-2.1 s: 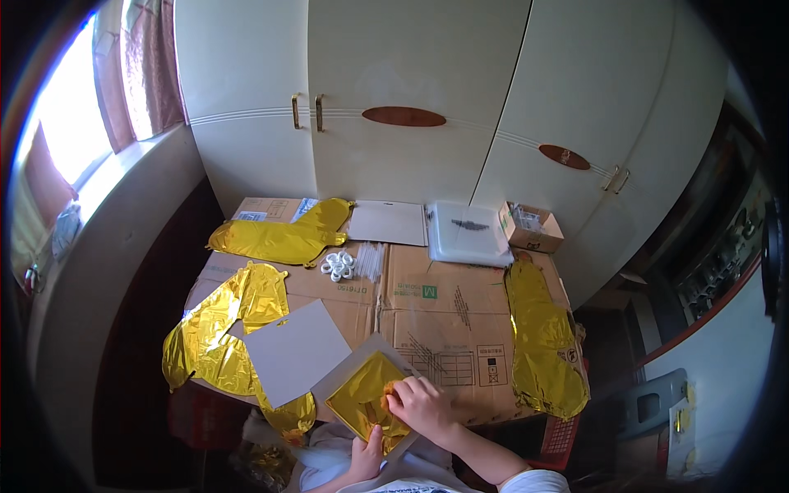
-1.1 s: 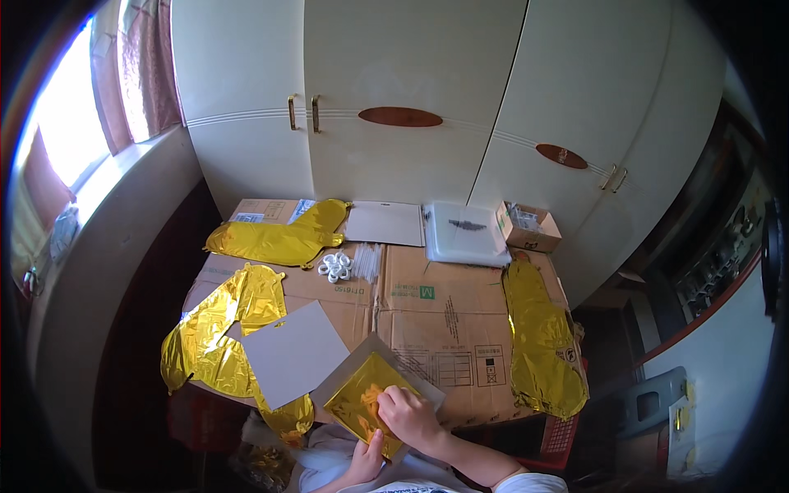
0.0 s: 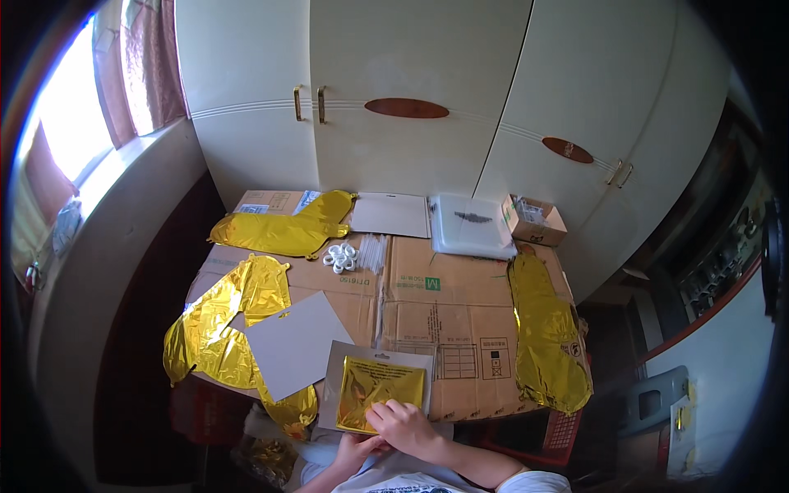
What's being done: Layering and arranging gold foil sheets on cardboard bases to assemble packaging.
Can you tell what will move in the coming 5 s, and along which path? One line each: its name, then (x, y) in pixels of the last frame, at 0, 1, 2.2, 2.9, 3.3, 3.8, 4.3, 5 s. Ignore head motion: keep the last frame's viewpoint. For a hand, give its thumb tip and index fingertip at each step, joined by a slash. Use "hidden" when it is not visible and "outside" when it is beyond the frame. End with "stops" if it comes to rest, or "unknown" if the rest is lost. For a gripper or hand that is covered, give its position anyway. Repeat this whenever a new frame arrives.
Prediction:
clear package with gold foil and backing card: (380, 389) (382, 380) (382, 371) (396, 375) (396, 375) (396, 375) (414, 371) (431, 351)
empty clear plastic bag with printed text: (435, 323) (435, 323) (435, 323) (435, 323) (478, 284) (474, 220) stops
left hand: (380, 436)/(386, 435) (371, 429)/(381, 433) (367, 424)/(375, 431) (380, 421)/(392, 425) (390, 430)/(398, 437) (401, 397)/(407, 402) (409, 402)/(414, 403) (431, 401)/(440, 397)
right hand: (379, 422)/(379, 418) (383, 421)/(372, 400) (387, 412)/(380, 401) (448, 329)/(457, 291) (487, 282)/(480, 269) (484, 224)/(490, 203) (470, 256)/(457, 244) (428, 249)/(426, 234)

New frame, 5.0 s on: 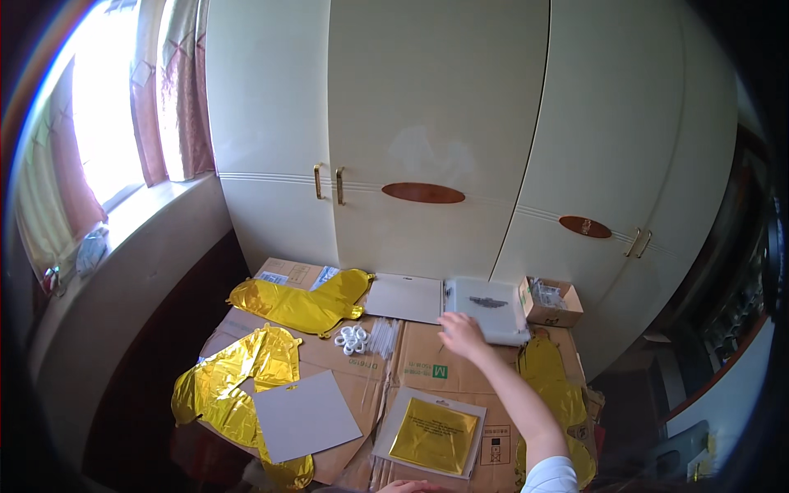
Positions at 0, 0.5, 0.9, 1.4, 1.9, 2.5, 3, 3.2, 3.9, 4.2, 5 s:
small white ribbon roll: hidden (358, 342) (401, 384) outside outside (428, 477) (427, 477) (429, 477) (443, 476) (444, 474) (478, 453)
left hand: (426, 481)/(436, 478) (368, 479)/(380, 471) (362, 463)/(363, 455) (407, 462)/(419, 452) (406, 461)/(413, 455) (403, 468)/(413, 456) (441, 443)/(440, 409) (443, 449)/(440, 410) (432, 447)/(438, 423) (407, 460)/(407, 456) (409, 463)/(404, 460)
right hand: (441, 335)/(440, 320) (355, 347)/(356, 344) (404, 393)/(407, 389) outside outside (427, 482)/(430, 476) (428, 481)/(431, 474) (427, 481)/(431, 475) (442, 479)/(446, 475) (445, 477)/(448, 474) (476, 459)/(478, 454)

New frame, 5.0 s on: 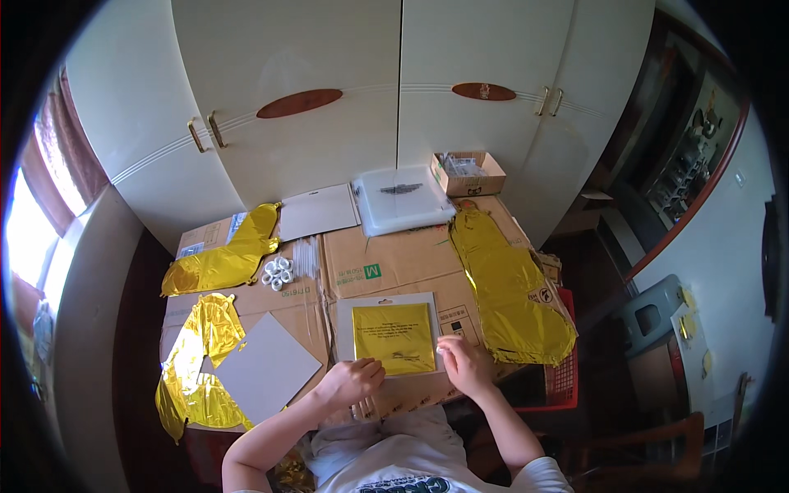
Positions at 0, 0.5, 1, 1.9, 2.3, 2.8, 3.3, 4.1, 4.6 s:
left hand: (380, 378)/(373, 376) (377, 378)/(374, 371) (378, 375)/(374, 374) (379, 363)/(376, 364) (384, 361)/(382, 360) (386, 357)/(384, 354) (389, 359)/(388, 358) (398, 375)/(397, 359) (408, 355)/(381, 314)
right hand: (443, 351)/(443, 346) (416, 374)/(413, 364) (416, 370)/(411, 363) (461, 349)/(459, 344) (407, 373)/(404, 365) (403, 377)/(402, 367) (394, 372)/(404, 365) (417, 348)/(414, 328) (400, 357)/(401, 312)

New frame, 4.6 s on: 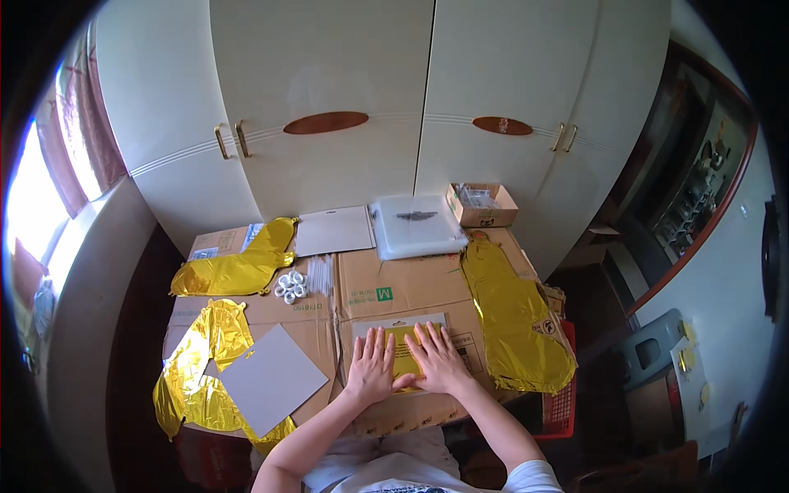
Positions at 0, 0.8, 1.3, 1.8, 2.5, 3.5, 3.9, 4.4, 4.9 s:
clear plastic straw: hidden hidden (314, 278) (368, 402) (373, 390) hidden hidden hidden hidden
left hand: (413, 377)/(389, 336) (325, 296)/(321, 297) (319, 291)/(316, 292) (361, 412)/(351, 412) (364, 391)/(356, 394) (416, 369)/(411, 336) (421, 388)/(408, 338) (397, 401)/(396, 380) (443, 419)/(444, 411)
right hand: (404, 378)/(408, 335) (405, 377)/(426, 339) (392, 395)/(392, 371) (395, 388)/(396, 379) (394, 392)/(394, 379) (413, 372)/(426, 339) (407, 393)/(423, 341) (403, 387)/(423, 338) unknown

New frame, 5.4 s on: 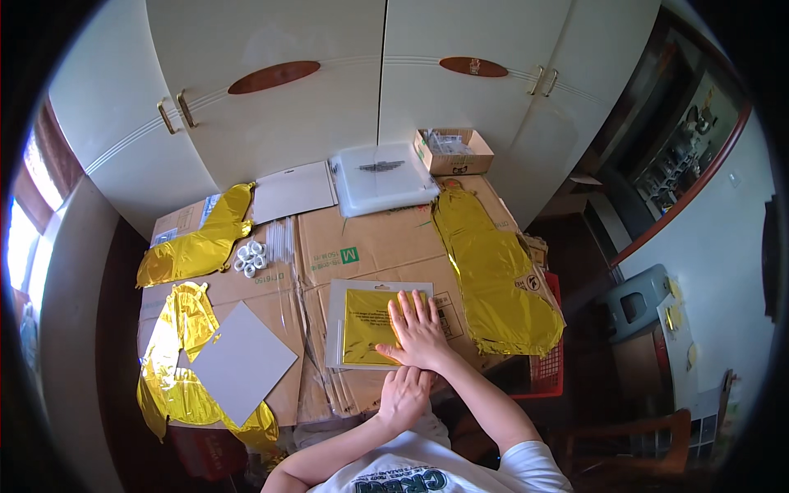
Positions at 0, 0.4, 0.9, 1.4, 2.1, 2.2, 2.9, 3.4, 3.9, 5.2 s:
clear package with gold foil and backing card: (382, 325) (381, 327) (377, 355) stops
left hand: (428, 384)/(425, 380) (411, 405)/(413, 399) (246, 414)/(234, 408) (337, 424)/(339, 418) (341, 416)/(333, 417) (340, 413)/(331, 415) (340, 400)/(331, 402) (340, 397)/(330, 400) (340, 396)/(330, 398) (355, 419)/(344, 389)

